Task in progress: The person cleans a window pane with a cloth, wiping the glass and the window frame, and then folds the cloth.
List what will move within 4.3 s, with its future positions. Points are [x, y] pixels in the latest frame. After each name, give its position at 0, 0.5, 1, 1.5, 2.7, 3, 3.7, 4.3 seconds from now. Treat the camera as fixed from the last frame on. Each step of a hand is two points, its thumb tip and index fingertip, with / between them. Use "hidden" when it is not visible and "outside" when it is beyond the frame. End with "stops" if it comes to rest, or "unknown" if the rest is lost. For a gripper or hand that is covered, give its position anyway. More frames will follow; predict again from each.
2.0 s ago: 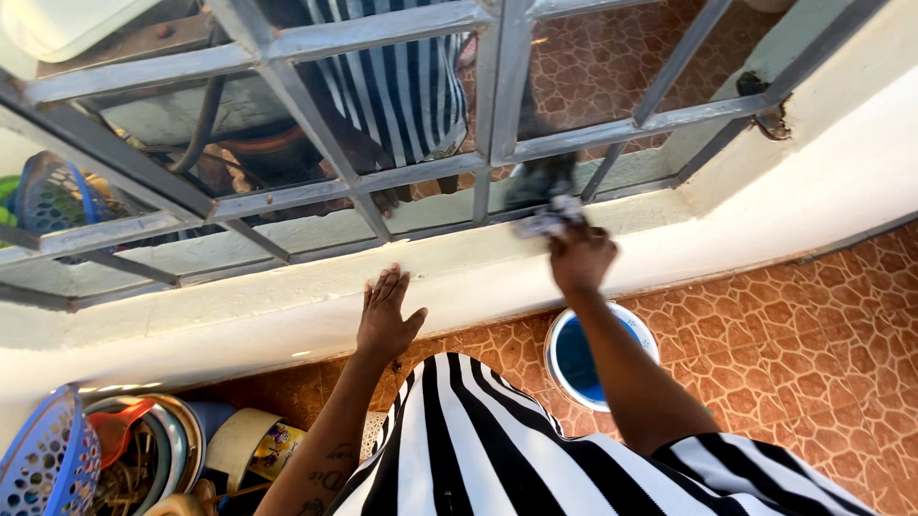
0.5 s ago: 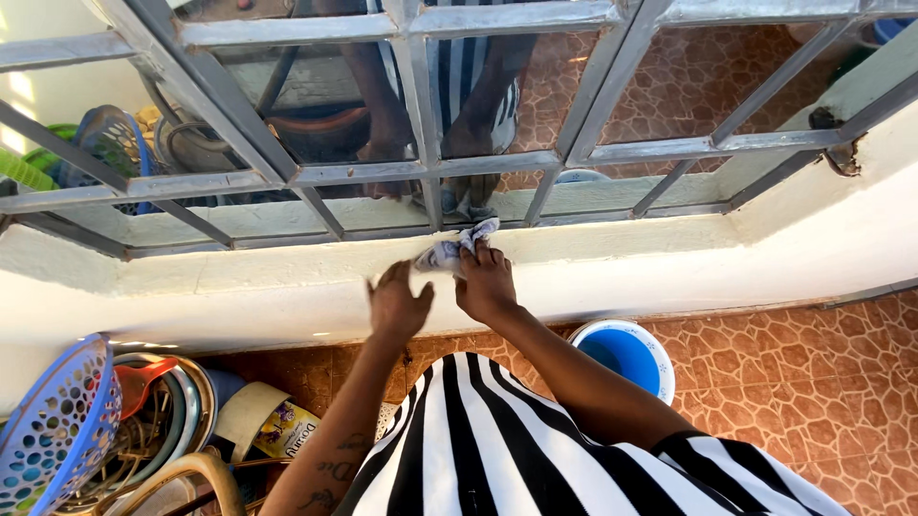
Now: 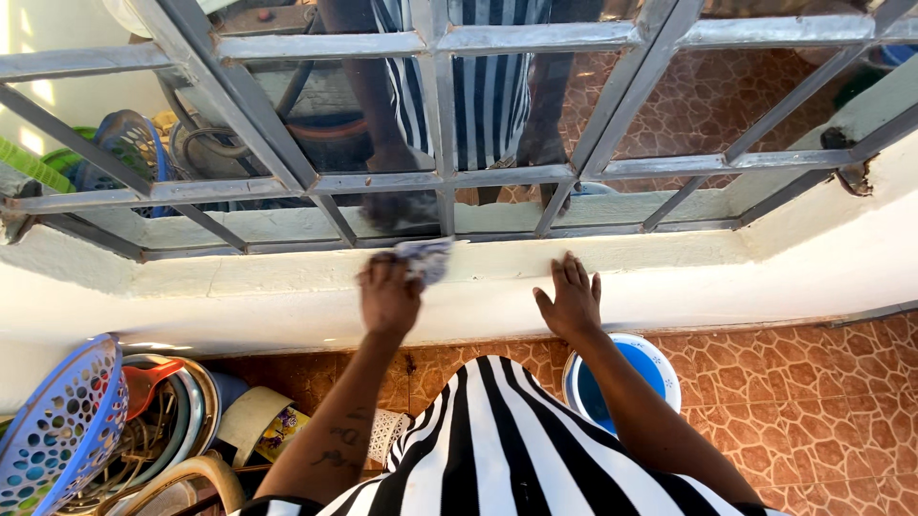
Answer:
grey cloth with blue pattern: [423, 258] [462, 256] [465, 253] [453, 250] [411, 248] [277, 257] [331, 252] [329, 252]
left hand: [418, 277]/[404, 260] [458, 273]/[455, 241] [470, 277]/[464, 255] [465, 270]/[452, 243] [426, 272]/[420, 250] [306, 261]/[285, 248] [348, 265]/[344, 239] [348, 266]/[334, 245]

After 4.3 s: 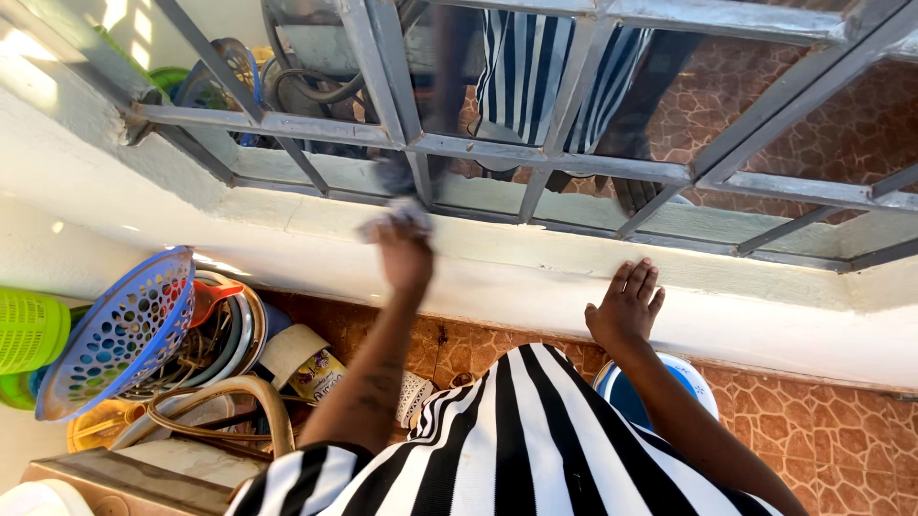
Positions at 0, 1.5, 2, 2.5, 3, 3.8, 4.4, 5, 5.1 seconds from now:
grey cloth with blue pattern: [400, 219] [575, 256] [566, 275] [588, 288] [597, 283] [587, 265] [588, 266] [626, 301] [628, 297]
left hand: [415, 236]/[406, 213] [548, 270]/[540, 236] [550, 273]/[553, 254] [559, 238]/[555, 252] [568, 255]/[550, 223] [551, 212]/[551, 214] [543, 229]/[549, 212] [616, 284]/[594, 261] [624, 316]/[597, 272]
right hand: [591, 307]/[631, 261] [565, 289]/[581, 249] [572, 283]/[576, 262] [614, 283]/[591, 263] [614, 268]/[597, 265] [640, 300]/[629, 285] [664, 270]/[652, 260] [639, 251]/[635, 254] [638, 254]/[638, 260]

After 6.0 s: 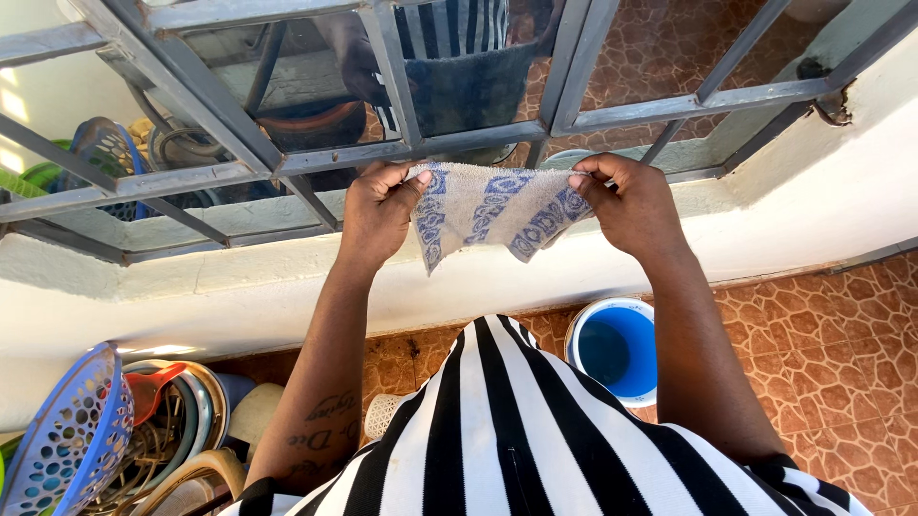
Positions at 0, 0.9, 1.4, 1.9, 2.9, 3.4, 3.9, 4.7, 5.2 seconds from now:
grey cloth with blue pattern: [495, 211] [488, 202] [486, 199] [496, 201] [504, 192] [528, 193] [528, 185] [537, 226] [508, 182]
left hand: [428, 177]/[432, 170] [408, 164]/[411, 150] [404, 164]/[404, 145] [399, 160]/[398, 142] [421, 178]/[412, 148] [436, 173]/[431, 169] [457, 164]/[455, 168] [525, 260]/[501, 227] [487, 230]/[472, 218]
right hand: [570, 180]/[571, 173] [584, 174]/[587, 156] [593, 171]/[602, 150] [616, 158]/[624, 139] [608, 162]/[607, 148] [634, 128]/[635, 108] [651, 138]/[647, 125] [533, 128]/[527, 118] [574, 113]/[568, 96]

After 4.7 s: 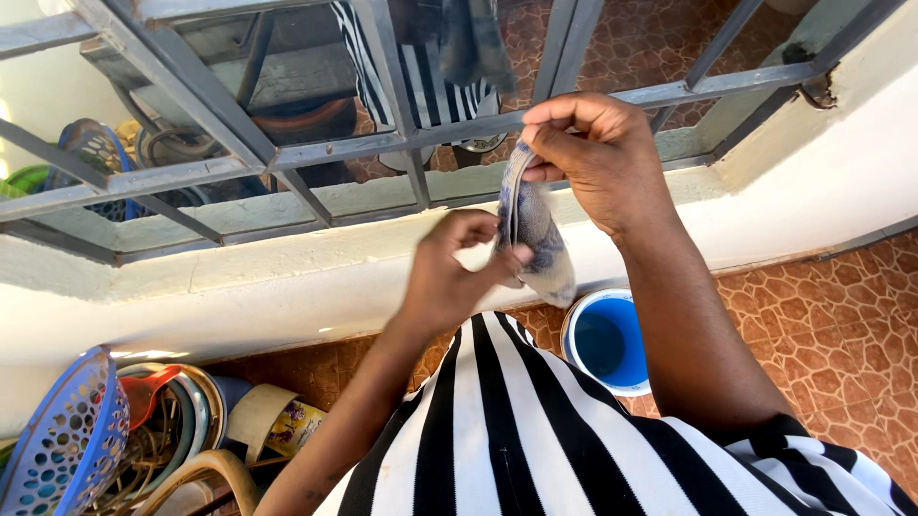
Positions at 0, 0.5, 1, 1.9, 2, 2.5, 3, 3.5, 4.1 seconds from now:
grey cloth with blue pattern: [532, 229] [503, 185] [528, 201] [475, 291] [477, 285] [478, 282] [484, 277] [489, 271] [502, 247]
left hand: [521, 263]/[496, 230] [482, 233]/[467, 221] [467, 228]/[468, 218] [479, 239]/[478, 226] [471, 244]/[477, 227] [460, 239]/[461, 223] [476, 241]/[480, 229] [503, 257]/[481, 229] [447, 272]/[435, 279]
right hand: [527, 132]/[522, 122] [569, 117]/[563, 100] [607, 106]/[604, 88] [497, 242]/[488, 226] [489, 249]/[487, 236] [485, 248]/[484, 239] [490, 243]/[489, 232] [500, 221]/[499, 209] [546, 174]/[549, 159]

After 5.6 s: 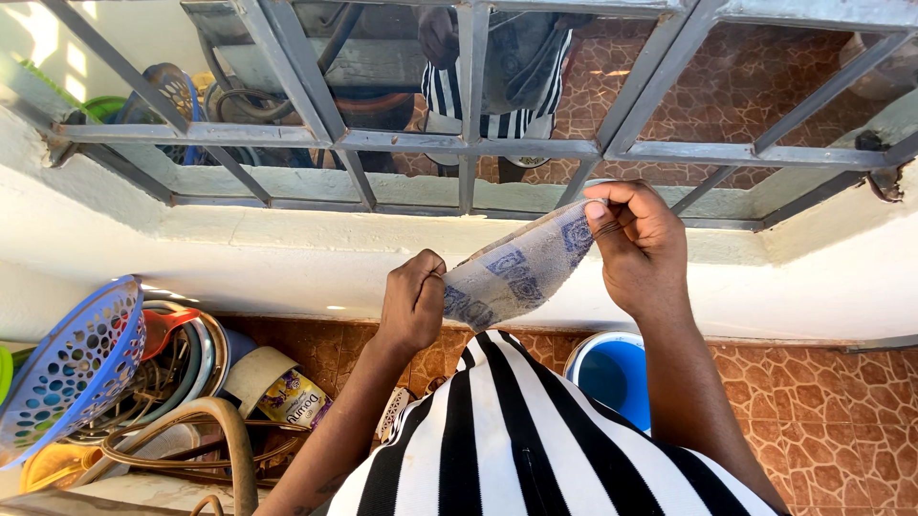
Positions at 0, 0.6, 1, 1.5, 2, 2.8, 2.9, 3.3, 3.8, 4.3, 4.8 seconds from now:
grey cloth with blue pattern: [519, 269] [539, 262] [525, 264] [511, 266] [501, 260] [492, 257] [494, 261] [507, 259] [507, 270] [503, 276] [502, 259]
left hand: [428, 276]/[439, 284] [464, 290]/[457, 291] [448, 276]/[443, 278] [430, 263]/[427, 262] [412, 247]/[414, 234] [395, 222]/[387, 214] [398, 224]/[391, 215] [410, 238]/[410, 221] [416, 250]/[414, 240] [415, 256]/[414, 244] [408, 238]/[406, 229]
right hand: [590, 209]/[585, 196] [620, 202]/[618, 188] [612, 208]/[608, 194] [596, 222]/[592, 205] [598, 233]/[589, 216] [597, 243]/[592, 229] [604, 236]/[602, 222] [615, 232]/[609, 220] [616, 232]/[609, 222] [615, 233]/[608, 222] [610, 237]/[607, 223]

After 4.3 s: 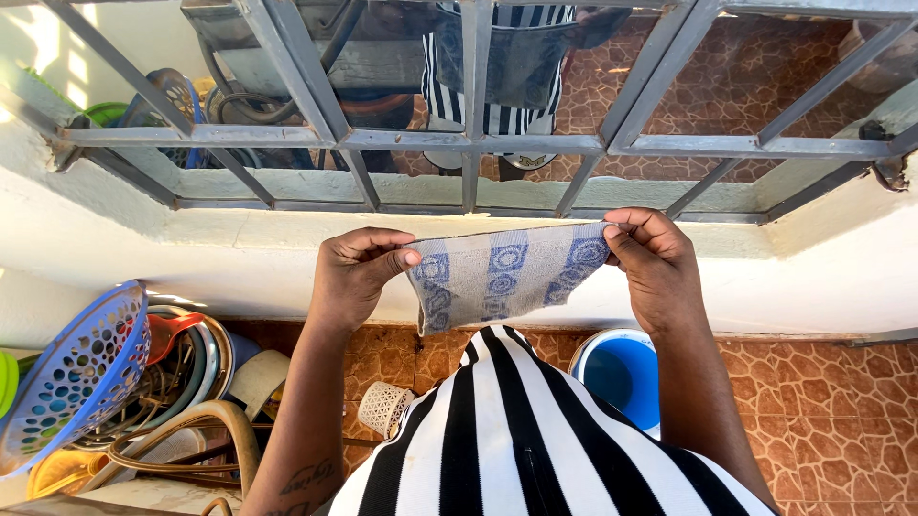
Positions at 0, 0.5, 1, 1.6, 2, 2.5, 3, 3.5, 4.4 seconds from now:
grey cloth with blue pattern: [502, 274] [501, 256] [520, 258] [528, 259] [517, 247] [519, 230] [504, 230] [506, 213] [516, 208]
left hand: [414, 255]/[413, 243] [407, 237]/[405, 228] [477, 254]/[479, 264] [460, 239]/[468, 229] [441, 234]/[455, 217] [410, 243]/[450, 240] [387, 212]/[424, 210] [418, 213]/[423, 196] [449, 204]/[452, 198]
right hand: [614, 229]/[606, 218] [609, 233]/[605, 219] [567, 262]/[545, 250] [604, 248]/[590, 220] [613, 227]/[601, 206] [610, 211]/[616, 206] [610, 207]/[633, 205] [619, 193]/[619, 186] [607, 202]/[591, 193]

